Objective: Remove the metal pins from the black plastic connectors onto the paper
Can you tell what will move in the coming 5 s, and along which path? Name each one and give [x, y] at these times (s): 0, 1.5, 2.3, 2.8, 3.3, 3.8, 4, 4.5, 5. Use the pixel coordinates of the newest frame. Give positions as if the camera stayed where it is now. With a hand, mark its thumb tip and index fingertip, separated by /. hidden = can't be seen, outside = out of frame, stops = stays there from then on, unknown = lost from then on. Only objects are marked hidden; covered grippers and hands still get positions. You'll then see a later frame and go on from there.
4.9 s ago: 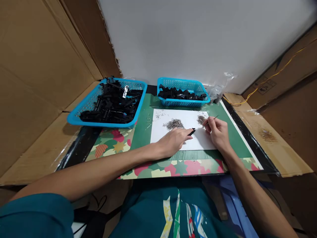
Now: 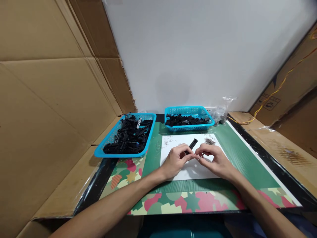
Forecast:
black plastic connector: [192, 145] [195, 145] [192, 151] [199, 159] [201, 160] [199, 163] [199, 162] [200, 152] [188, 109]
thin metal pick tool: [198, 158] [210, 170] [214, 165] [214, 157] [214, 149] [204, 152] [206, 152] [216, 144] [205, 152]
left hand: [197, 155]/[194, 158] [195, 154]/[196, 140] [195, 152]/[198, 145] [198, 163]/[197, 159] [198, 165]/[196, 165] [198, 165]/[196, 165] [198, 164]/[197, 165] [195, 157]/[195, 152] [192, 112]/[190, 111]
right hand: [196, 157]/[195, 159] [200, 154]/[193, 157] [200, 152]/[197, 154] [206, 152]/[202, 147] [205, 151]/[206, 160] [198, 153]/[203, 163] [197, 155]/[202, 164] [213, 144]/[219, 159] [205, 153]/[207, 163]

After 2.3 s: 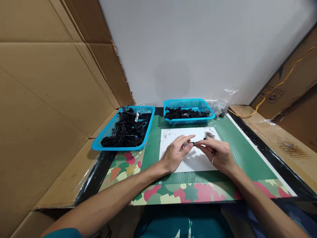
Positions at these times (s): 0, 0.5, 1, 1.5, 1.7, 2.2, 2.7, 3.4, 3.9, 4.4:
black plastic connector: [191, 144] [198, 152] [199, 153] [197, 155] [197, 155] [199, 146] [187, 102] hidden hidden hidden
thin metal pick tool: [213, 158] [213, 150] [212, 142] [203, 145] [204, 145] [215, 138] [204, 145] [206, 144] [209, 151] [207, 152]
left hand: [194, 145]/[197, 138] [197, 156]/[195, 152] [196, 158]/[194, 158] [197, 158]/[194, 158] [196, 157]/[195, 158] [194, 150]/[194, 146] [192, 104]/[189, 103] [203, 104]/[200, 109] [151, 110]/[152, 109] [138, 117]/[135, 115]
right hand: [199, 145]/[195, 148] [205, 146]/[201, 140] [203, 144]/[205, 153] [197, 146]/[201, 156] [196, 148]/[200, 157] [213, 137]/[218, 152] [204, 146]/[205, 156] [206, 145]/[207, 153] [205, 155]/[205, 158] [204, 158]/[204, 158]

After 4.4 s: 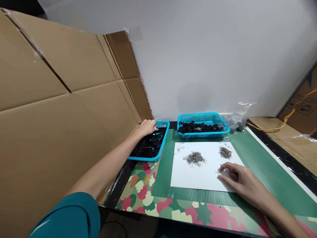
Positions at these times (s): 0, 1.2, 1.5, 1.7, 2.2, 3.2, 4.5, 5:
black plastic connector: hidden [201, 157] [203, 164] [206, 160] [207, 164] [208, 163] [219, 178] [220, 178]
thin metal pick tool: [223, 167] [223, 170] [224, 169] [227, 166] [226, 172] [219, 171] [229, 171] [229, 172]
left hand: [157, 129]/[155, 127] [209, 146]/[214, 148] [209, 154]/[217, 162] [214, 166]/[217, 165] [213, 167]/[217, 169] [214, 167]/[215, 176] [222, 186]/[222, 179] [223, 186]/[222, 179]
right hand: [219, 174]/[221, 174] [223, 169]/[222, 172] [224, 168]/[224, 172] [223, 171]/[224, 172] [221, 171]/[225, 175] [215, 168]/[216, 173] [227, 176]/[234, 183] [227, 175]/[234, 183]

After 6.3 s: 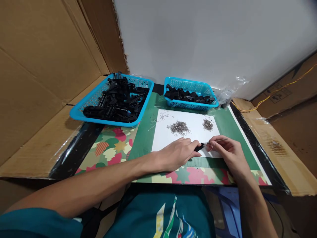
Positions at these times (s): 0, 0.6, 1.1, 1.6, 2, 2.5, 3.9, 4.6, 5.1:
black plastic connector: [198, 148] [199, 148] [199, 147] [198, 146] [204, 151] [187, 123] [187, 126] [198, 129] [200, 130]
thin metal pick tool: [210, 143] [217, 141] [219, 141] [221, 134] [199, 130] [201, 130] [200, 138] [210, 149] [203, 152]
left hand: [201, 156]/[200, 148] [202, 156]/[201, 148] [201, 153]/[199, 149] [201, 152]/[202, 146] [202, 165]/[200, 164] [193, 129]/[194, 135] [199, 133]/[192, 135] [198, 137]/[198, 120] [198, 139]/[202, 121]
right hand: [211, 141]/[210, 144] [210, 141]/[209, 146] [210, 142]/[209, 146] [216, 133]/[213, 142] [191, 132]/[191, 133] [198, 132]/[198, 134] [197, 136]/[195, 139] [205, 139]/[200, 140] [204, 140]/[198, 144]

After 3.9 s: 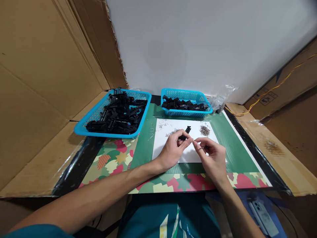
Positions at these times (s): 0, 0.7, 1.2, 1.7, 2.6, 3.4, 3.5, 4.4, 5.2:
black plastic connector: [185, 134] [195, 135] [198, 137] [198, 137] [193, 145] [196, 148] [197, 147] [192, 149] [191, 135]
thin metal pick tool: [198, 144] [209, 154] [202, 158] [201, 158] [205, 155] [213, 135] [213, 136] [202, 138] [227, 136]
left hand: [196, 139]/[190, 142] [196, 144]/[195, 127] [197, 145]/[199, 128] [195, 146]/[202, 129] [197, 149]/[198, 136] [192, 151]/[193, 148] [192, 152]/[193, 148] [190, 151]/[191, 149] [188, 136]/[186, 134]
right hand: [195, 142]/[194, 145] [202, 145]/[198, 146] [202, 146]/[197, 150] [199, 146]/[195, 149] [201, 147]/[197, 150] [209, 137]/[204, 140] [205, 138]/[204, 145] [193, 141]/[194, 148] [221, 134]/[214, 145]

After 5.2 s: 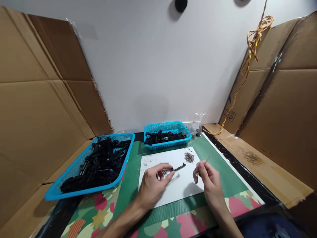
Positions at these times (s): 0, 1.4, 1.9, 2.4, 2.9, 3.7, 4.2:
black plastic connector: hidden hidden hidden hidden [117, 144] [177, 161] [181, 179]
thin metal pick tool: [206, 162] [207, 175] [206, 177] [217, 176] [195, 157] [197, 159] [192, 179]
left hand: [174, 171]/[174, 169] [169, 127]/[171, 127] [125, 141]/[126, 139] [122, 154]/[125, 150] [123, 143]/[125, 140] [176, 161]/[170, 163] [187, 185]/[189, 187]
right hand: [200, 162]/[198, 174] [201, 182]/[203, 193] [201, 184]/[204, 196] [212, 178]/[217, 193] [194, 160]/[193, 165] [192, 161]/[194, 165] [187, 178]/[188, 182]

